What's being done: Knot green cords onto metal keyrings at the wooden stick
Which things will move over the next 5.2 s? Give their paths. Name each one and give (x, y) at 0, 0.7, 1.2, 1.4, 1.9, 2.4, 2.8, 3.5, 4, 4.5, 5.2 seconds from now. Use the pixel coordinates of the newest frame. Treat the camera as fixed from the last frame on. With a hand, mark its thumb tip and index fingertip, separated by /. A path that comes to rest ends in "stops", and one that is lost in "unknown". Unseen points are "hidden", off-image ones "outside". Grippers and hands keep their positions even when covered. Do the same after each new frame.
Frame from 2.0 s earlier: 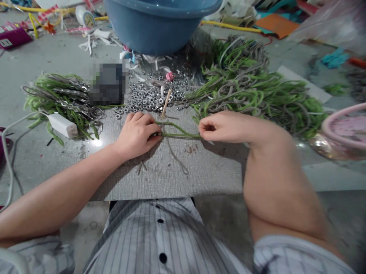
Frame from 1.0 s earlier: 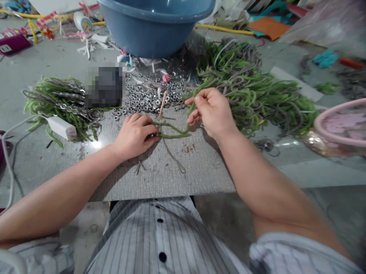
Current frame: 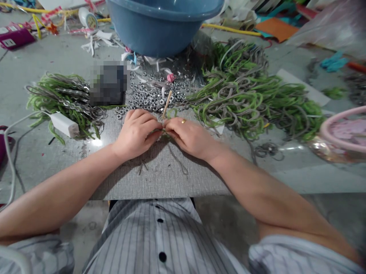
grey cord: (171, 152) (172, 153) (173, 152) (173, 152) (173, 152) (174, 151) (173, 152) (174, 153) (172, 150) (172, 150) (175, 146)
left hand: (163, 131)/(160, 131) (163, 132)/(160, 135) (155, 136)/(156, 136) (155, 136)/(155, 137) (155, 136)/(154, 136) (158, 135)/(155, 136) (158, 134)/(152, 137) (152, 133)/(149, 138) (151, 136)/(152, 130) (151, 129)/(147, 135) (144, 128)/(142, 134)
right hand: (168, 132)/(165, 136) (165, 134)/(164, 138) (165, 138)/(165, 141) (167, 136)/(166, 140) (166, 135)/(166, 139) (164, 135)/(164, 138) (163, 137)/(161, 132) (162, 137)/(161, 135) (173, 135)/(173, 134) (177, 137)/(178, 140) (189, 133)/(190, 136)

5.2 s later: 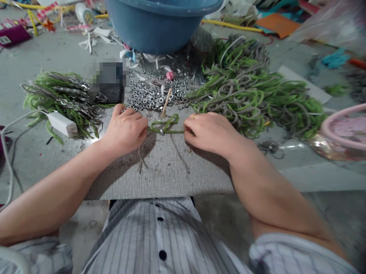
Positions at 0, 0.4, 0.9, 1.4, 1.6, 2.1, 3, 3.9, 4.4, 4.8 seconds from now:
green cord: (166, 126) (167, 127) (157, 127) (155, 128) (155, 128) (164, 128) (162, 129) (167, 129) stops
grey cord: (174, 145) (180, 145) (182, 154) (182, 155) (182, 155) (178, 149) (178, 145) (178, 149) stops
left hand: (143, 127)/(141, 133) (140, 127)/(139, 131) (144, 128)/(141, 132) (132, 124)/(131, 125) (128, 123)/(127, 123) (145, 130)/(149, 129) (132, 129)/(134, 132) (159, 136)/(159, 131) (164, 134)/(163, 132) (160, 136)/(158, 135)
right hand: (188, 131)/(189, 135) (192, 125)/(190, 128) (159, 133)/(158, 128) (162, 134)/(162, 132) (162, 134)/(161, 132) (179, 131)/(181, 130) (190, 132)/(192, 137) (177, 133)/(176, 133) (170, 133)/(173, 135) (172, 132)/(174, 135)

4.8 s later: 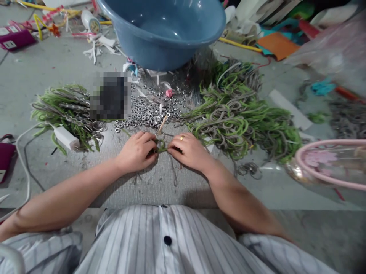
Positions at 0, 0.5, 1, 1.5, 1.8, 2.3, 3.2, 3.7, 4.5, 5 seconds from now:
grey cord: (172, 164) (172, 161) (163, 169) (157, 150) (158, 149) (160, 150) (161, 152) (164, 161) (159, 157) (157, 155)
left hand: (155, 152)/(154, 150) (156, 152)/(155, 149) (156, 152)/(157, 148) (157, 152)/(155, 148) (157, 151)/(156, 147) (158, 148)/(157, 146) (157, 149)/(157, 146) (157, 151)/(157, 147) (150, 138)/(155, 141) (153, 142)/(158, 144)
right hand: (167, 148)/(169, 150) (176, 150)/(169, 148) (163, 168)/(165, 171) (161, 146)/(160, 147) (161, 147)/(158, 147) (160, 149)/(161, 151) (160, 152)/(160, 136) (160, 171)/(162, 127) (154, 165)/(156, 163) (142, 175)/(143, 175)

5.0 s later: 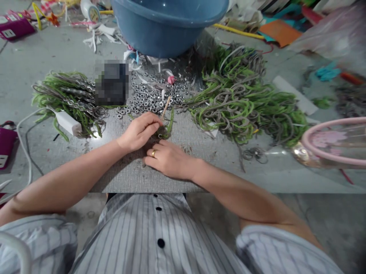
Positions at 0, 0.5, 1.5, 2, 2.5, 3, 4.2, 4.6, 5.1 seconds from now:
grey cord: (160, 139) (171, 145) (171, 151) (175, 154) (173, 153) (170, 148) (169, 149) (164, 141) (167, 150)
left hand: (157, 125)/(162, 128) (165, 131)/(163, 131) (159, 129)/(159, 132) (158, 131)/(159, 134) (159, 137)/(159, 135) (158, 133)/(159, 134) (158, 134)/(158, 135) (157, 136)/(160, 128) (163, 144)/(162, 116)
right hand: (145, 160)/(146, 162) (166, 127)/(168, 130) (157, 138)/(159, 136) (159, 139)/(161, 138) (163, 136)/(163, 135) (163, 134)/(165, 135) (168, 136)/(160, 137) (164, 147)/(158, 150) (166, 140)/(158, 141)

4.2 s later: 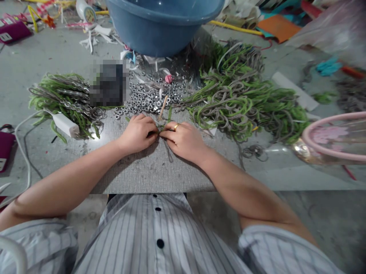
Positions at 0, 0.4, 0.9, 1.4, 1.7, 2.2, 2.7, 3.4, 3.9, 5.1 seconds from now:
grey cord: (168, 148) (162, 141) (166, 150) (163, 150) (166, 148) (173, 144) (163, 145) (163, 146) (164, 154) (163, 151)
left hand: (156, 134)/(156, 135) (156, 136)/(159, 128) (161, 144)/(159, 116) (161, 150)/(154, 114) (161, 150)/(153, 113) (157, 148)/(147, 115) (156, 132)/(150, 126) (156, 130)/(154, 111) (158, 146)/(155, 109) (153, 131)/(153, 130)
right hand: (166, 136)/(159, 137) (163, 147)/(156, 150) (164, 140)/(156, 141) (155, 138)/(158, 119) (157, 139)/(167, 115) (168, 130)/(185, 107) (165, 129)/(166, 125) (161, 132)/(161, 119) unknown

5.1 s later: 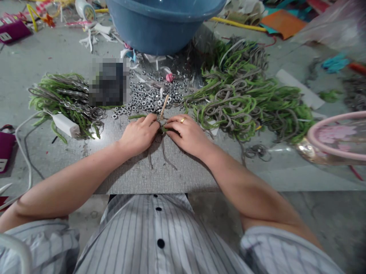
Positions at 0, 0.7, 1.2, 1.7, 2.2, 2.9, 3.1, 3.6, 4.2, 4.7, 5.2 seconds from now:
grey cord: (164, 151) (165, 150) (167, 151) (166, 146) (165, 145) (169, 148) (169, 149) (171, 154) (169, 148) stops
left hand: (153, 130)/(154, 130) (159, 134)/(153, 130) (155, 137)/(146, 125) (155, 145)/(142, 127) (157, 141)/(143, 125) (153, 133)/(149, 134) (154, 134)/(149, 133) (152, 141)/(149, 142) (154, 131)/(151, 130) (152, 129)/(150, 130) (153, 131)/(148, 131)
right hand: (166, 131)/(162, 129) (165, 132)/(167, 132) (162, 140)/(172, 127) (170, 128)/(181, 131) (170, 125)/(176, 125) (168, 136)/(170, 141) (169, 137)/(170, 142) (171, 143)/(174, 147) (167, 131)/(164, 131) (167, 129)/(166, 132) (170, 128)/(169, 130)

